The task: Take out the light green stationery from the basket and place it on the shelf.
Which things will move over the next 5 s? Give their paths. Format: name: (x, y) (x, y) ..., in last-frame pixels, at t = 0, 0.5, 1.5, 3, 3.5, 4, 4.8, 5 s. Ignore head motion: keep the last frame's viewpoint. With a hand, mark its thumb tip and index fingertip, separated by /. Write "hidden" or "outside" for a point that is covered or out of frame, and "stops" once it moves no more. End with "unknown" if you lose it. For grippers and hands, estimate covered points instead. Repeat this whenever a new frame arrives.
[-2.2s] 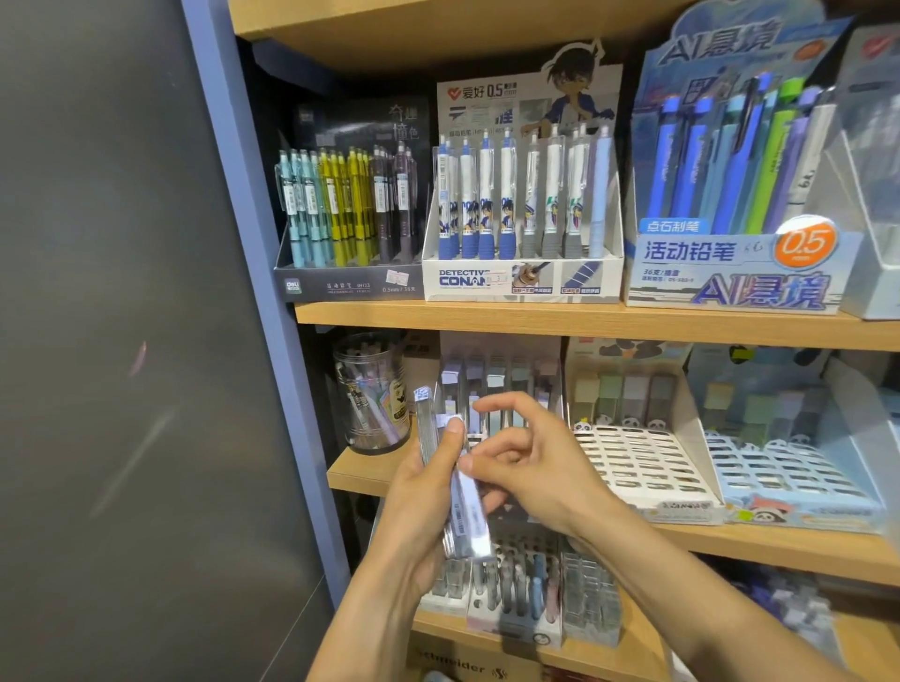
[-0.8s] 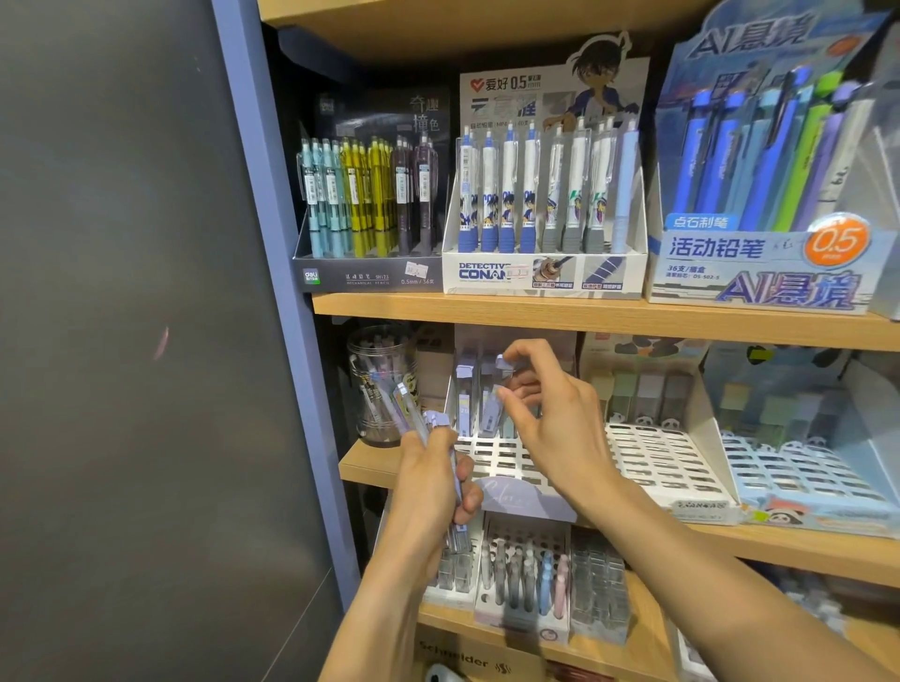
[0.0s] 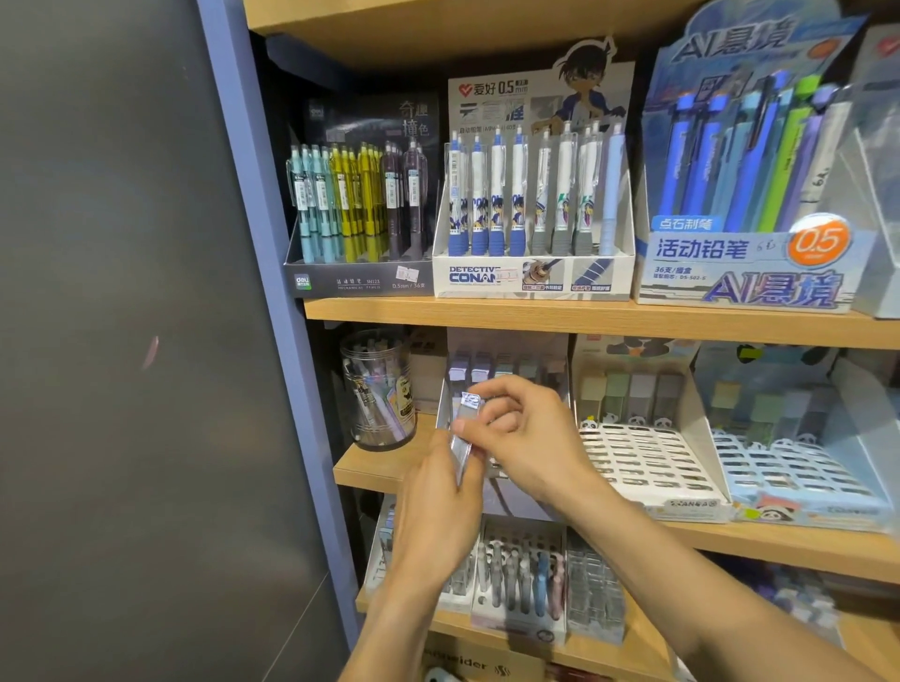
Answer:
purple pencil lead case: (463, 436) (492, 421) (463, 408) (455, 412) stops
purple pencil lead case: (433, 446) (438, 456) (419, 455) (426, 424) (424, 436) (439, 438) (499, 396) (493, 403)
left hand: (480, 436)/(475, 439) (494, 435)/(461, 446) (424, 429)/(435, 432) (429, 414)/(430, 404) (411, 411)/(434, 396) (422, 410)/(441, 394) (435, 415)/(437, 394) (433, 441)/(440, 413)
right hand: (452, 418)/(467, 394) (506, 382)/(528, 369) (472, 379)/(466, 352) (506, 380)/(521, 352) (499, 384)/(499, 361) (491, 394)/(477, 364) (503, 387)/(516, 346) (501, 392)/(514, 360)

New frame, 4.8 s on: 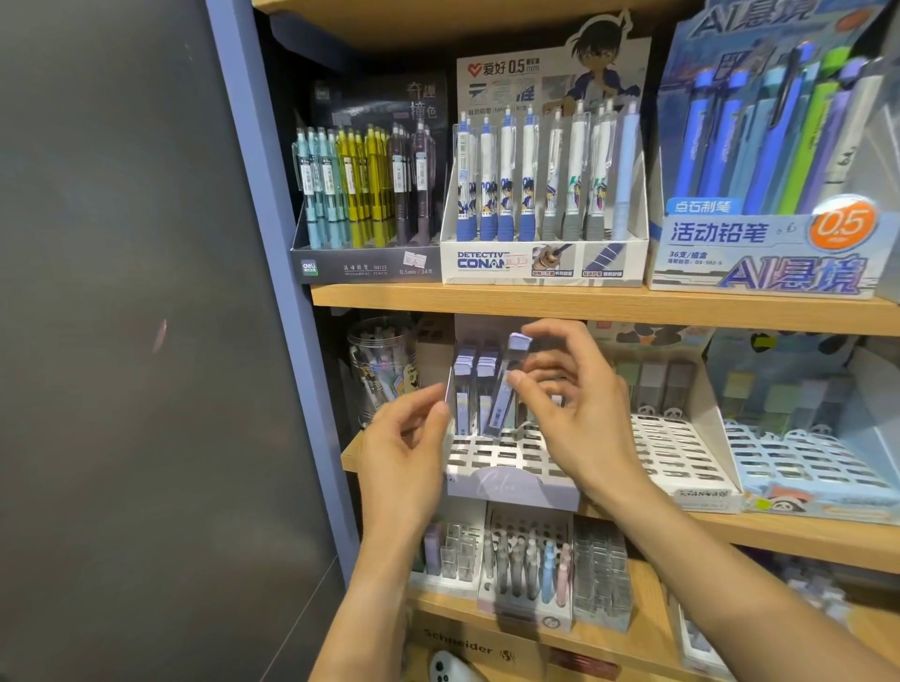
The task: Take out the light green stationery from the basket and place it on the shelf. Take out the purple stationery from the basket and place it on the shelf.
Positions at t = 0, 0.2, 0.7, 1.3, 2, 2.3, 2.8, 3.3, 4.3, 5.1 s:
purple pencil lead case: (506, 384) (501, 390) (463, 403) (459, 398) hidden hidden hidden hidden hidden hidden
left hand: (441, 402)/(443, 382) (439, 428)/(447, 401) (443, 445)/(449, 413) (482, 428)/(474, 408) outside outside outside outside outside outside
right hand: (511, 374)/(524, 333) (508, 380)/(522, 348) (472, 394)/(467, 365) (519, 443)/(513, 400) outside outside outside outside outside outside/(821, 634)

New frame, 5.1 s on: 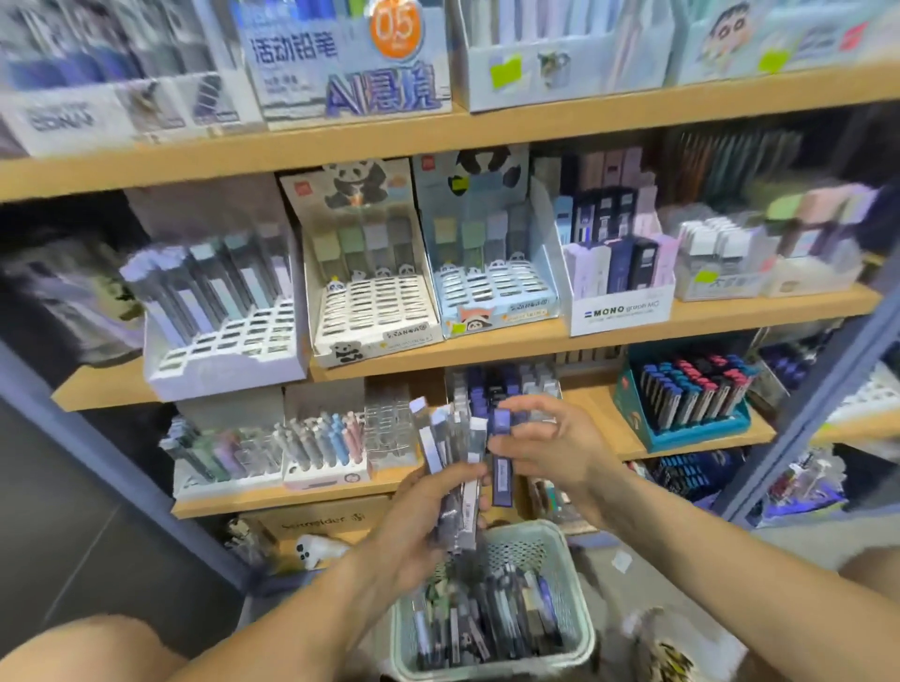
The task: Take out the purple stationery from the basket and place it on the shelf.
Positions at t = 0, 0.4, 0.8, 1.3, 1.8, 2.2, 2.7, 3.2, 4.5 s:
bunch of pastel pencil lead cases: (450, 475) (450, 469) (451, 478) (453, 481) (447, 487) (446, 489) (454, 488) (466, 489) (172, 346)
dark violet pencil lead case: (502, 458) (489, 440) (489, 443) (504, 449) (540, 422) (525, 417) (517, 419) (511, 404) hidden
pale pink pencil lead case: (472, 481) (470, 475) (472, 482) (473, 485) (466, 493) (466, 493) (475, 492) (488, 491) (262, 264)
left hand: (493, 477)/(495, 476) (495, 477)/(473, 474) (491, 477)/(497, 478) (494, 479)/(503, 487) (485, 488)/(488, 491) (483, 489)/(486, 493) (487, 490)/(488, 490) (501, 487)/(504, 482) (221, 339)/(200, 343)
right hand: (490, 450)/(496, 410) (493, 428)/(492, 396) (506, 429)/(503, 396) (511, 431)/(514, 408) (554, 418)/(560, 399) (542, 418)/(538, 405) (534, 426)/(515, 403) (486, 463)/(496, 431) (282, 226)/(308, 217)

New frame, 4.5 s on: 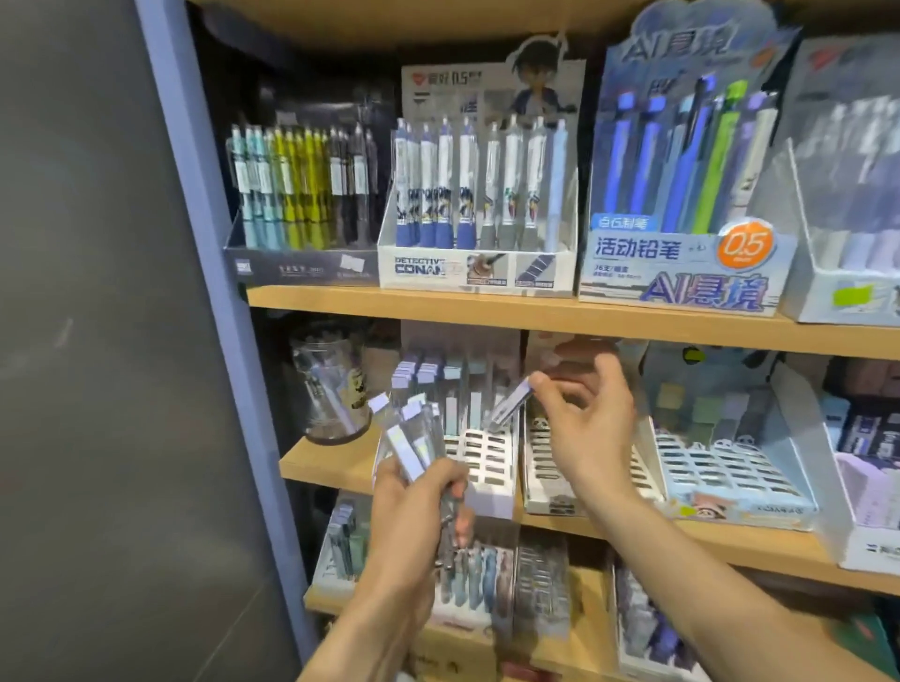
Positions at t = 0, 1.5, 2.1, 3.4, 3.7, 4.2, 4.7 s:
bunch of pastel pencil lead cases: (419, 461) (450, 469) (438, 468) (365, 495) (380, 484) (372, 482) (336, 486)
purple pencil lead case: hidden (457, 455) (460, 450) (412, 412) stops
purple pencil lead case: hidden hidden hidden (366, 501) (384, 484) (410, 473) (405, 413)
light green pencil lead case: hidden hidden hidden hidden hidden (385, 457) (349, 471)
left hand: (463, 467)/(440, 463) (508, 486)/(480, 459) (513, 468)/(464, 448) (374, 465)/(399, 466) (398, 453)/(410, 469) (395, 440)/(422, 464) (360, 448)/(370, 473)
right hand: (538, 372)/(570, 372) (461, 410)/(479, 397) (453, 424)/(463, 389) (423, 405)/(413, 367) (430, 406)/(415, 366) (410, 417)/(426, 400) (420, 391)/(426, 370)

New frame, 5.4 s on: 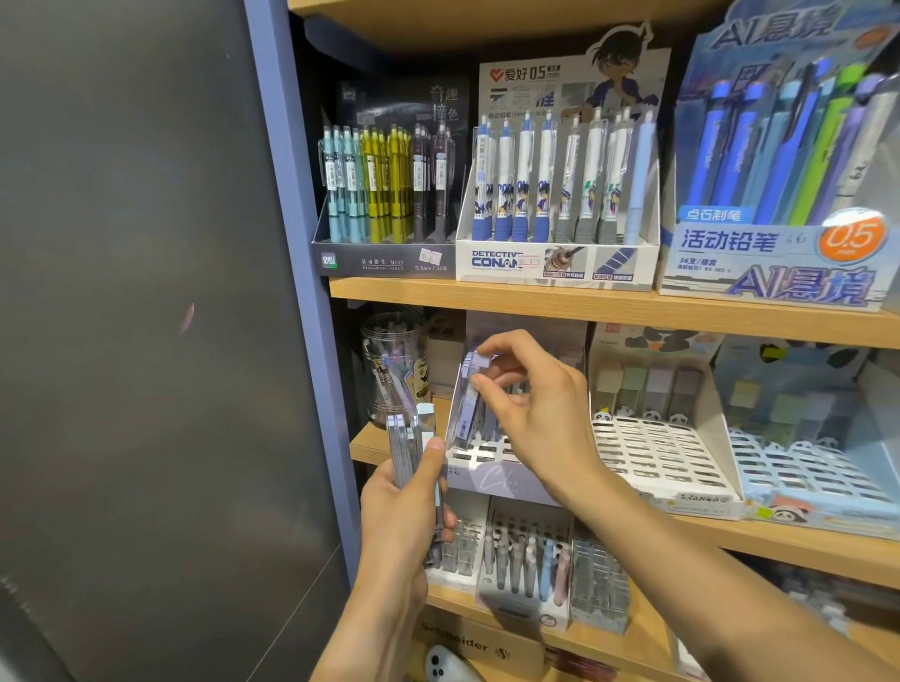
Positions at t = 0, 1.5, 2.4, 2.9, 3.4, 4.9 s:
bunch of pastel pencil lead cases: (412, 467) (446, 475) (479, 469) (483, 471) (485, 477) (488, 483)
light green pencil lead case: (429, 457) (550, 406) (517, 396) stops
light green pencil lead case: hidden hidden hidden hidden (508, 475) (560, 387)
left hand: (441, 433)/(442, 463) (463, 435)/(471, 462) (498, 448)/(502, 447) (504, 445)/(514, 448) (505, 449)/(521, 464) (503, 461)/(525, 457)
right hand: (480, 375)/(482, 353) (571, 377)/(593, 355) (528, 387)/(518, 357) (536, 396)/(518, 356) (538, 403)/(520, 351) (568, 364)/(574, 344)

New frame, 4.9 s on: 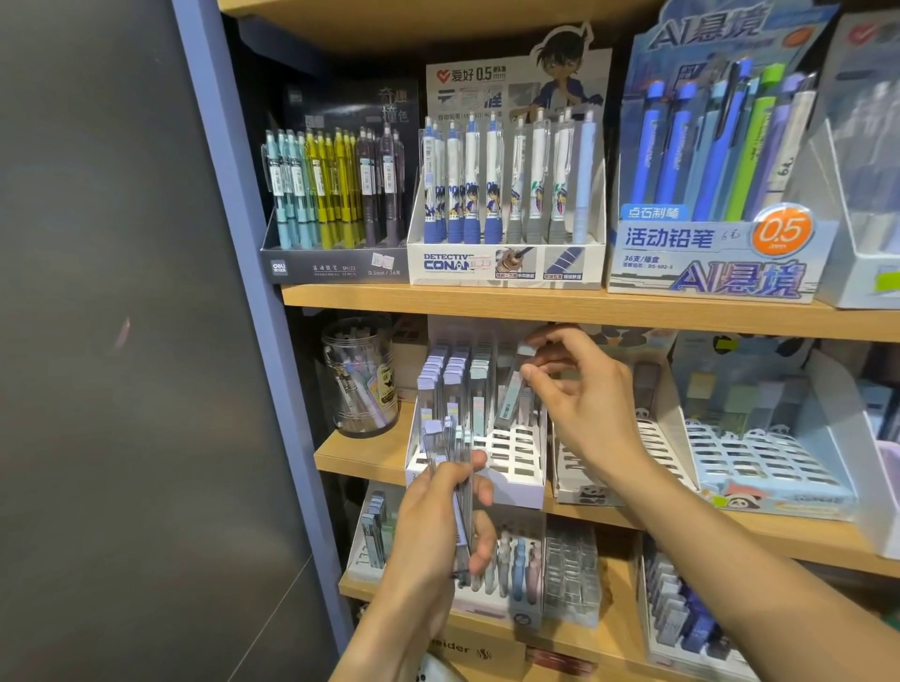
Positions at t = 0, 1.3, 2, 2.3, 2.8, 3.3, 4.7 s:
bunch of pastel pencil lead cases: (450, 488) (467, 492) (469, 482) (461, 484) (437, 476) stops
light green pencil lead case: hidden (489, 490) (509, 455) (499, 463) (522, 393) (516, 397) (503, 391)
light green pencil lead case: hidden hidden hidden hidden hidden (457, 473) (489, 467)
left hand: (464, 465)/(487, 459) (485, 453)/(528, 474) (491, 454)/(516, 472) (485, 457)/(512, 486) (454, 449)/(475, 450) (455, 448)/(480, 444) (460, 448)/(489, 458)
right hand: (526, 365)/(532, 344) (487, 454)/(499, 443) (501, 410)/(524, 397) (502, 433)/(513, 392) (535, 378)/(554, 352) (529, 381)/(537, 354) (498, 424)/(514, 399)

